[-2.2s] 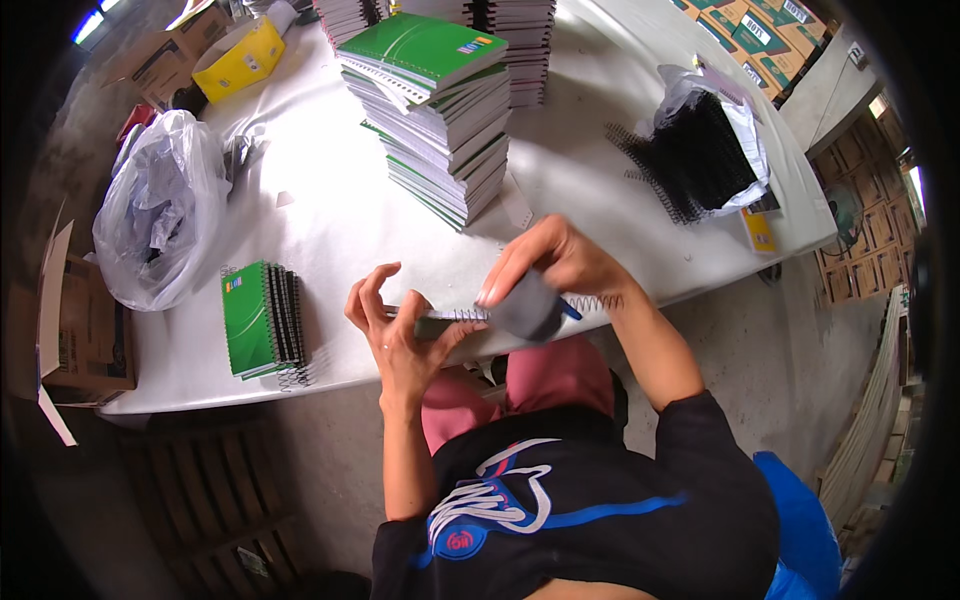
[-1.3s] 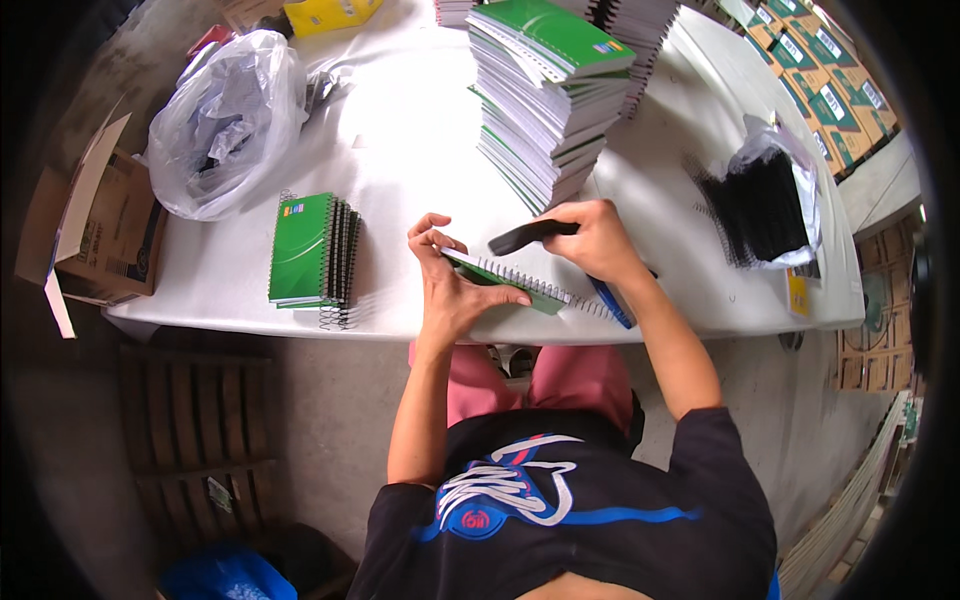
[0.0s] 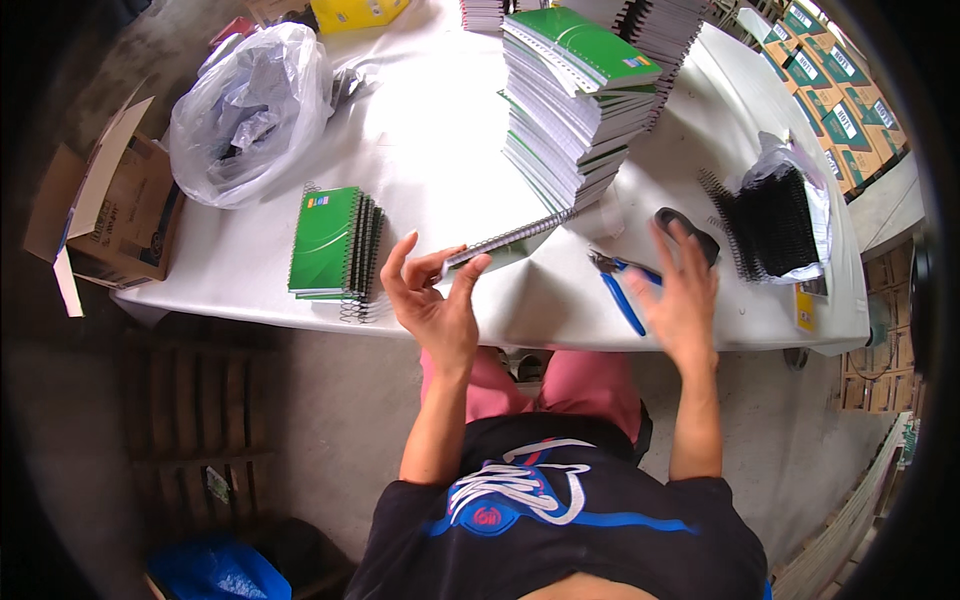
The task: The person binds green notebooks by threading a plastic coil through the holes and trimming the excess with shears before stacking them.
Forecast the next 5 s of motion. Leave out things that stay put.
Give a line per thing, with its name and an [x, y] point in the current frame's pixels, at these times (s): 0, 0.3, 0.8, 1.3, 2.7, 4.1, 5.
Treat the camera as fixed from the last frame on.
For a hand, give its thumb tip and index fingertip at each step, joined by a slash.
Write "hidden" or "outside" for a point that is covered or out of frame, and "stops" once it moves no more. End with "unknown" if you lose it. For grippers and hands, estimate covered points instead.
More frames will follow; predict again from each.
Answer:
blue-handled cutters: [619, 280] [596, 281] [532, 328] [630, 285] [671, 287] stops
green notebook: [502, 247] [504, 251] [497, 243] [483, 248] [323, 232] stops
green notebook: [582, 46] [582, 46] [582, 46] [582, 46] [582, 46] [586, 30] [497, 276]
black spiral coil: [513, 235] [514, 237] [512, 231] [483, 217] [297, 229] stops
left hand: [483, 259]/[408, 232] [503, 266]/[424, 236] [492, 273]/[418, 252] [423, 259]/[390, 243] [302, 267]/[269, 267] [436, 250]/[387, 209] [544, 292]/[513, 249]
right hand: [645, 275]/[652, 227] [598, 301]/[594, 266] [539, 332]/[517, 309] [630, 294]/[635, 263] [778, 578]/outside [600, 39]/[639, 28] [737, 211]/[736, 198]

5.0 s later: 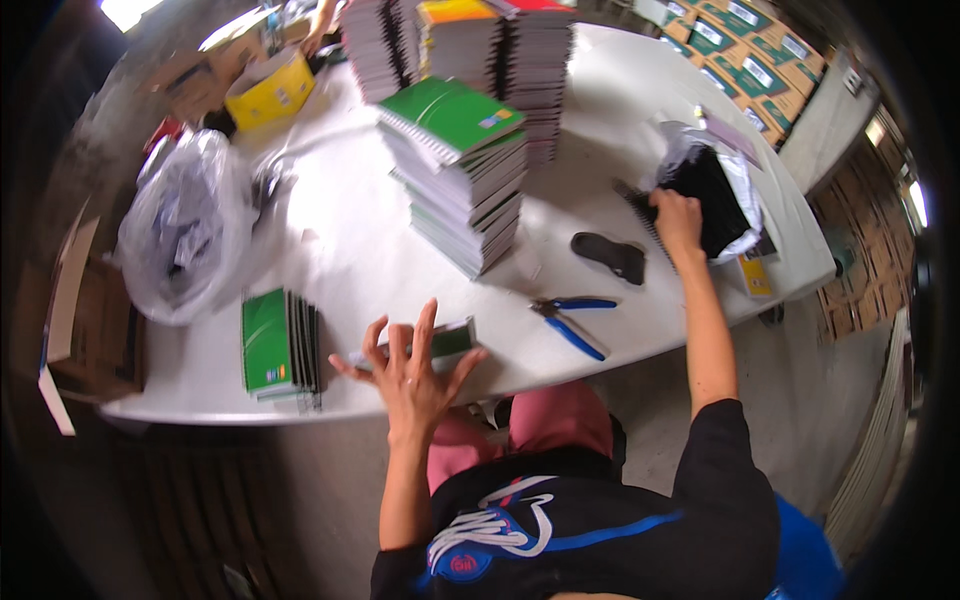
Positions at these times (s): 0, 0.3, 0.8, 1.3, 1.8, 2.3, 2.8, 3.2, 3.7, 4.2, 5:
black rubber pad: [609, 255] [609, 255] [609, 255] [609, 255] [609, 255] [609, 255] [609, 233] [509, 342] [494, 322] [465, 304] [454, 296]
green notebook: [427, 345] [421, 350] [430, 348] [428, 344] [426, 344] [435, 343] [453, 355] [451, 352] [445, 346] [456, 342] [466, 343]
black spiral coil: hidden hidden [615, 247] [507, 312] [511, 322] [510, 331] [538, 356] [536, 357] [526, 362] [502, 339] [468, 331]
left hand: [474, 349]/[434, 318] [478, 332]/[439, 338] [486, 332]/[444, 334] [485, 329]/[444, 331] [484, 331]/[441, 334] [483, 339]/[440, 323] [498, 358]/[448, 344] [499, 359]/[449, 345] [494, 357]/[442, 338] [492, 341]/[400, 305] [466, 329]/[408, 307]
right hand: [656, 208]/[652, 196] [652, 238]/[653, 206] [597, 243]/[581, 227] [501, 323]/[491, 306] [500, 334]/[489, 322] [503, 341]/[490, 325] [617, 262]/[609, 235] [527, 328]/[504, 321] [516, 320]/[493, 312] [489, 301]/[469, 295] [489, 284]/[473, 274]

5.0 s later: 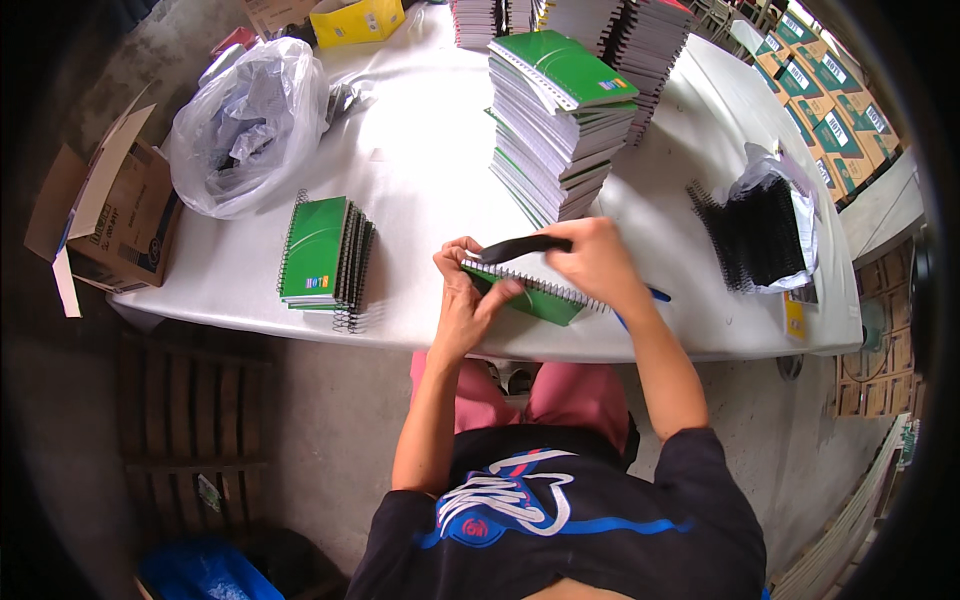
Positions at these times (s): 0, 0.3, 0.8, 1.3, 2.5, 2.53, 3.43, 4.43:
black rubber pad: [525, 246] [667, 231] stops
blue-handled cutters: [638, 303] [638, 303] [552, 320] [518, 351] [610, 302] stops
green notebook: [528, 295] [519, 286] [487, 266] [484, 254] [321, 240] stops
green notebook: [562, 69] [562, 69] [562, 69] [562, 69] [562, 69] [562, 69] [567, 64] [566, 124]
black spiral coil: [535, 283] [531, 265] [503, 251] [498, 241] [355, 243] [353, 246] [344, 255] [344, 255]
left hand: [524, 284]/[470, 248] [490, 271]/[458, 236] [484, 279]/[390, 244] [474, 286]/[391, 267] [296, 280]/[282, 266] [298, 280]/[283, 266] outside [484, 249]/[478, 181]
right hand: [557, 245]/[543, 231] [657, 261]/[684, 216] [537, 349]/[545, 292] [539, 331]/[496, 347] [330, 215]/[336, 178] [332, 217]/[341, 176] [603, 69]/[612, 88] [619, 186]/[634, 172]

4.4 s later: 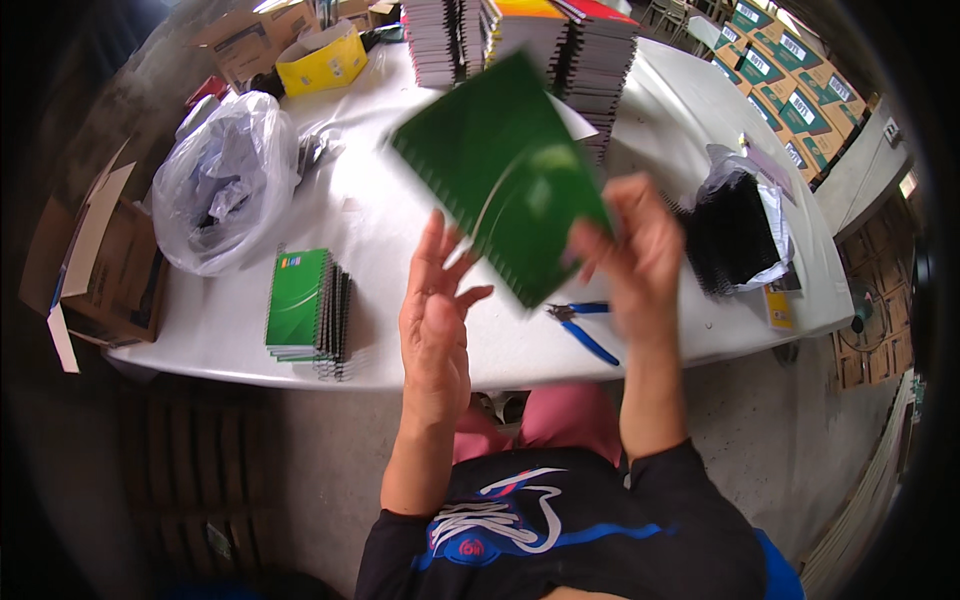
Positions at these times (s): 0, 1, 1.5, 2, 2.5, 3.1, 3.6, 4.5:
black rubber pad: [636, 248] [636, 248] [636, 248] [636, 248] [636, 248] [636, 248] [610, 282] [527, 295]
green notebook: [502, 177] [423, 284] [476, 322] [467, 334] [456, 332] [456, 338] [482, 339] [494, 332]
black spiral coil: hidden hidden hidden [562, 310] [549, 323] [535, 331] [568, 347] [536, 333]
left hand: [441, 300]/[438, 231] [418, 297]/[400, 259] [465, 326]/[481, 289] [534, 325]/[491, 322] [520, 323]/[474, 319] [523, 340]/[466, 311] [525, 352]/[485, 326] [521, 344]/[469, 312]
right hand: [567, 222]/[584, 204] [560, 286]/[558, 250] [699, 224]/[694, 211] [557, 319]/[545, 297] [531, 333]/[521, 318] [547, 321]/[528, 295] [605, 290]/[598, 276] [551, 296]/[532, 285]

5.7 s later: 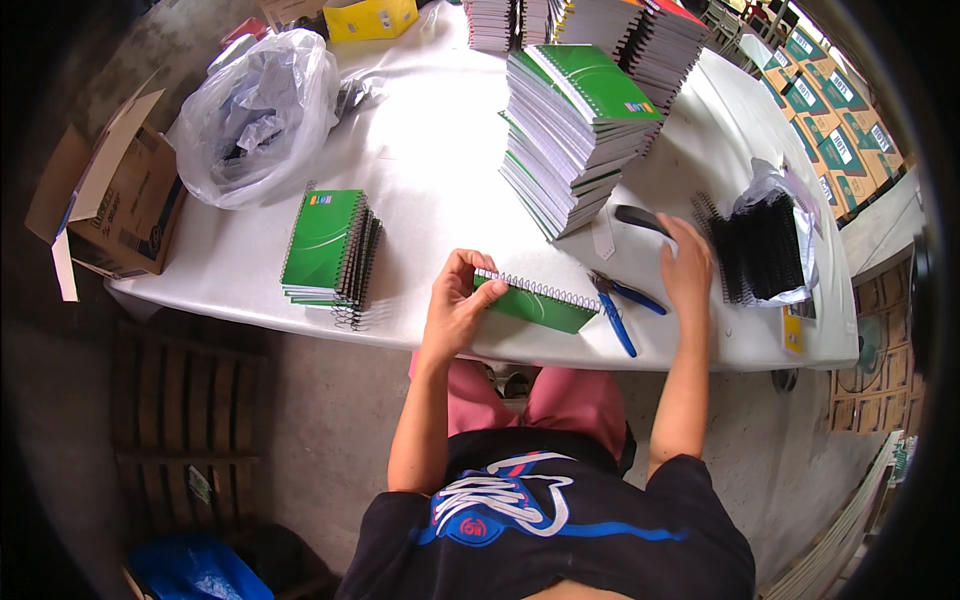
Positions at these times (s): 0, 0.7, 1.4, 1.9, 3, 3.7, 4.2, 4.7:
black rubber pad: [643, 222] [658, 235] stops
blue-handled cutters: [621, 304] [532, 312] [600, 296] [629, 307] stops
green notebook: [537, 304] [486, 276] [461, 278] [309, 232] [314, 246] stops
green notebook: [595, 82] [595, 82] [595, 82] [595, 82] [591, 85] [466, 284] [464, 305] [472, 300]
black spiral coil: [543, 289] [509, 251] [463, 244] [273, 200] [288, 240] stops
left hand: [513, 292]/[481, 266] [487, 290]/[467, 274] [391, 284]/[377, 261] [253, 293]/[238, 272] [237, 324]/[225, 312] [463, 293]/[463, 279] [520, 311]/[473, 300] [528, 298]/[490, 294]
right hand: [653, 242]/[653, 214] [523, 341]/[517, 299] [594, 307]/[595, 276] [345, 218]/[339, 170] [609, 96]/[632, 98] [668, 230]/[690, 202] [730, 227]/[729, 217] [739, 228]/[731, 196]

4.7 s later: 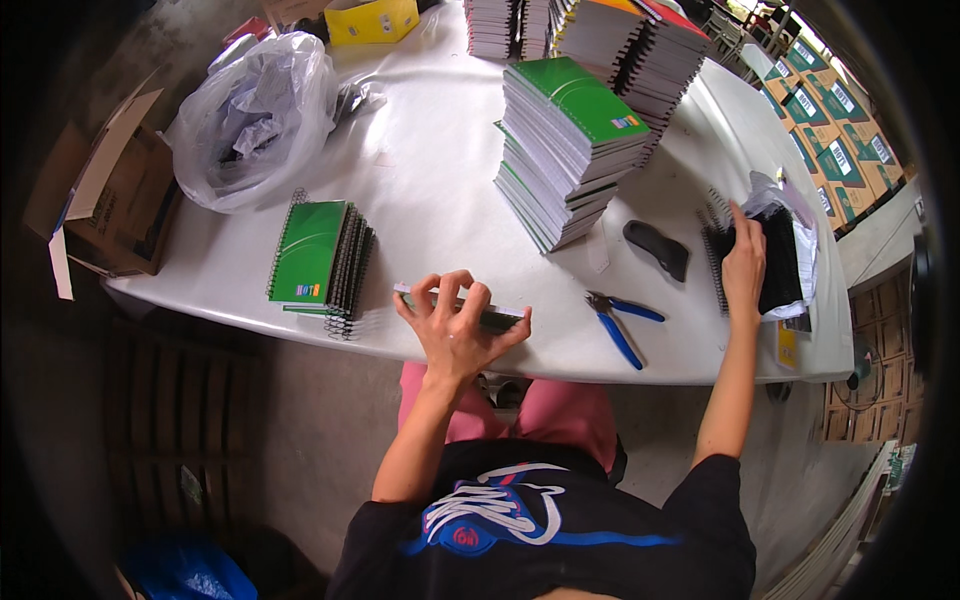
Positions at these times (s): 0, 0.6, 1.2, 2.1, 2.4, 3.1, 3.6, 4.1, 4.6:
black rubber pad: [657, 249] [657, 249] [657, 249] [564, 339] [558, 322] [520, 311] [505, 299] [486, 289] [656, 263]
green notebook: [465, 310] [472, 311] [475, 308] [493, 325] [493, 318] [498, 318] [509, 324] [514, 324] [497, 301]
black spiral coil: [720, 240] [557, 315] [555, 320] [587, 355] [575, 345] [556, 342] [552, 339] [535, 331] [509, 282]
left hand: [522, 310]/[483, 306] [528, 314]/[492, 305] [527, 325]/[488, 294] [529, 337]/[479, 310] [531, 336]/[480, 305] [527, 329]/[459, 270] [527, 335]/[459, 266] [524, 337]/[461, 265] [469, 288]/[425, 256]
right hand: [738, 241]/[731, 208] [556, 310]/[541, 299] [555, 319]/[541, 294] [568, 315]/[561, 306] [564, 310]/[551, 296] [542, 300]/[527, 285] [529, 295]/[512, 276] [520, 289]/[500, 277] [654, 281]/[667, 243]

